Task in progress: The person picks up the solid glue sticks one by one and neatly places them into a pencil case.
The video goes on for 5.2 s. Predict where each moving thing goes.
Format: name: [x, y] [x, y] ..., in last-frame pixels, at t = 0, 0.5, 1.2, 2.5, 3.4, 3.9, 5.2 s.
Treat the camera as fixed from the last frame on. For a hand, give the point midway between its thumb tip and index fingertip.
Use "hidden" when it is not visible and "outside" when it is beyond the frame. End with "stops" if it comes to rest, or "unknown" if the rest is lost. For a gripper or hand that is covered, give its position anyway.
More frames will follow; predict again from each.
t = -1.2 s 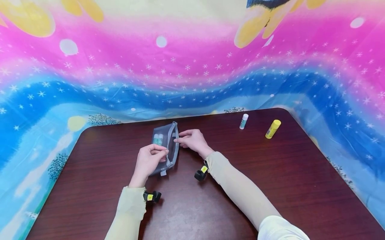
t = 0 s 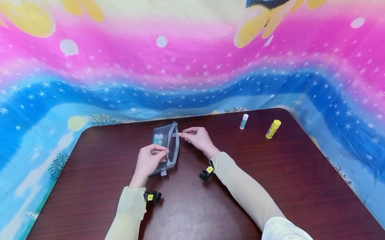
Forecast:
right hand: [183, 133] [186, 131] [190, 126] [207, 118] [217, 115] [222, 113] [245, 108]

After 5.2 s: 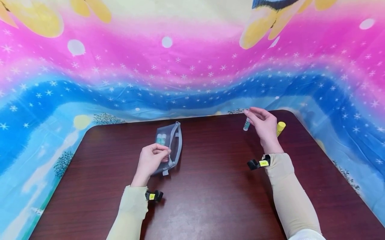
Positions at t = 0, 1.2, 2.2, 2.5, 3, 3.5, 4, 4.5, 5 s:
right hand: [250, 110] [256, 113] [252, 119] [252, 121] [250, 124] stops

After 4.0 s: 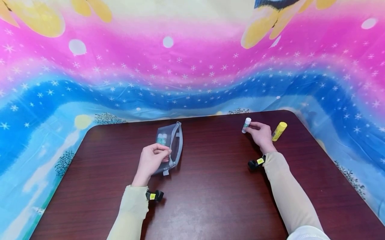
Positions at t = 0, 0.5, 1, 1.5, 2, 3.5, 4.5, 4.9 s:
white and green glue stick: [246, 125] [247, 125] [246, 123] [246, 122] [245, 122] [231, 116] [218, 117] [212, 118]
right hand: [249, 125] [249, 125] [248, 124] [248, 122] [247, 122] [233, 116] [220, 116] [214, 117]

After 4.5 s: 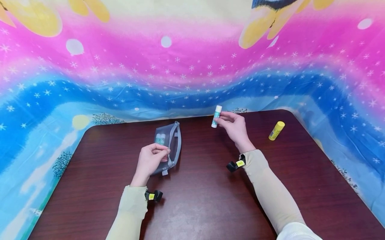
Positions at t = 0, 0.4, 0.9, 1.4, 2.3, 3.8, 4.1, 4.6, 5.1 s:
white and green glue stick: [217, 117] [211, 118] [204, 120] [196, 124] [187, 132] [166, 141] stops
right hand: [219, 116] [213, 117] [205, 119] [198, 123] [188, 130] [182, 137] [182, 137] [183, 135] [186, 131]

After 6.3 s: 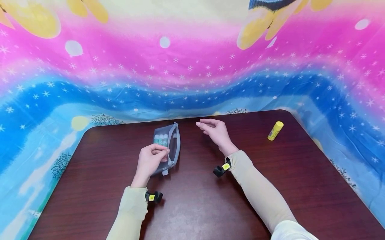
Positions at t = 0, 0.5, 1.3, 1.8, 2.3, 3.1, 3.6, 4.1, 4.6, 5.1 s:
right hand: [200, 122] [206, 118] [216, 113] [227, 111] [242, 109] [261, 107] [274, 107] [284, 108] [286, 113] [283, 121]

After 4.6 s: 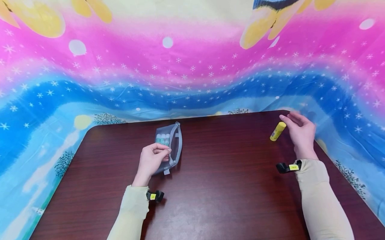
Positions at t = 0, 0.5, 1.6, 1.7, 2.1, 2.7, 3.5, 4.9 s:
yellow glue stick: [278, 131] [278, 131] [277, 131] [277, 131] [277, 131] [277, 130] [276, 127] [259, 118]
right hand: [288, 113] [286, 121] [279, 132] [279, 133] [279, 134] [279, 133] [277, 130] [261, 122]

